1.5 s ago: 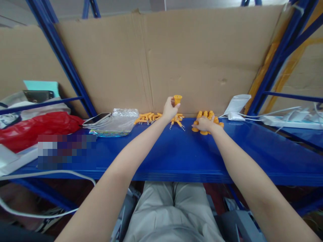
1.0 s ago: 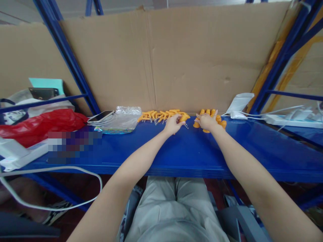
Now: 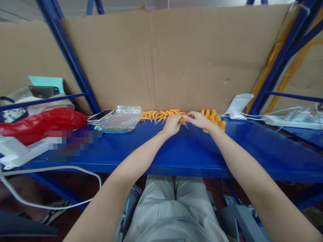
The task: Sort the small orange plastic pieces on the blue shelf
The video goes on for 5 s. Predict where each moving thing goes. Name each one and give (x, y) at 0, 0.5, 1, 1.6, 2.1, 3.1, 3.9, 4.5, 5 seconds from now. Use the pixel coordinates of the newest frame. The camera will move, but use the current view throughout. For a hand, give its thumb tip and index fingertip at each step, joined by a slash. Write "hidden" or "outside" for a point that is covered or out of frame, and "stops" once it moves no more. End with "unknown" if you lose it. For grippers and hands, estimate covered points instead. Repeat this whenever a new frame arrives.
orange flared plastic sleeve: (184, 120) (183, 116) (187, 112) (185, 112) (193, 109) (197, 118) (196, 121) stops
left hand: (180, 123)/(184, 118) (171, 116)/(174, 113) (171, 114)/(172, 108) (169, 114)/(170, 109) (168, 115)/(168, 110) (169, 114)/(168, 110) (169, 115)/(172, 111) (173, 108)/(179, 107) (171, 108)/(174, 107)
right hand: (183, 116)/(186, 119) (185, 116)/(187, 115) (187, 115)/(187, 110) (187, 117)/(185, 110) (197, 113)/(192, 106) (195, 120)/(196, 117) (197, 118)/(196, 120) stops

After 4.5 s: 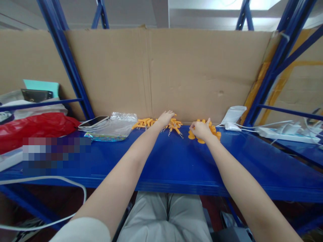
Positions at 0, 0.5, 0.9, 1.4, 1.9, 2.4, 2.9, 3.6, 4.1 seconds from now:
left hand: (168, 117)/(175, 116) (167, 117)/(170, 115) (175, 123)/(173, 123) (173, 122)/(173, 120) (147, 116)/(144, 112) (105, 121)/(91, 120) (106, 120)/(93, 118) (168, 130)/(167, 126) (167, 134)/(168, 132)

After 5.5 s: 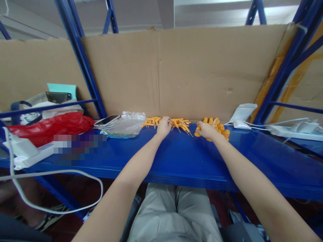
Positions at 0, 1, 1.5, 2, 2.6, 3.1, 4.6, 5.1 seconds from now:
orange flared plastic sleeve: (198, 130) (197, 131) (197, 132) (195, 132) (195, 128) (194, 127) (190, 127) (189, 128)
orange-handled corkscrew: (169, 122) (169, 129) (171, 131) (173, 130) (177, 130) stops
left hand: (169, 121)/(172, 121) (171, 125)/(170, 122) (172, 129)/(170, 131) (174, 130)/(172, 130) (178, 134)/(178, 133) (178, 134)/(178, 133) (177, 129)/(176, 128) (176, 133)/(177, 130)
right hand: (198, 129)/(196, 127) (197, 130)/(195, 128) (196, 130)/(195, 128) (193, 133)/(196, 131) (195, 131)/(191, 128) (195, 129)/(189, 126) (190, 127)/(189, 122) (190, 129)/(188, 124)

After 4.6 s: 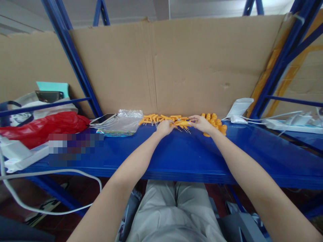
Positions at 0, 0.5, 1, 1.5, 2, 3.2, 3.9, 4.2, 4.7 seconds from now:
right hand: (188, 123)/(186, 119) (187, 125)/(186, 120) (187, 124)/(186, 120) (188, 125)/(188, 121) (187, 120)/(190, 126) (186, 124)/(188, 124) (185, 122)/(191, 129) (184, 121)/(191, 129) (185, 120)/(190, 125)

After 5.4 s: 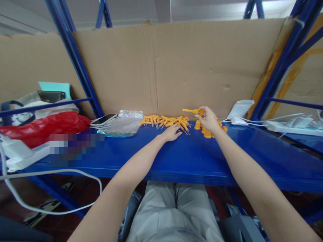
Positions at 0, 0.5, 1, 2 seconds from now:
left hand: (181, 133)/(181, 127) (190, 126)/(191, 122) (183, 125)/(187, 124) (187, 125)/(189, 125)

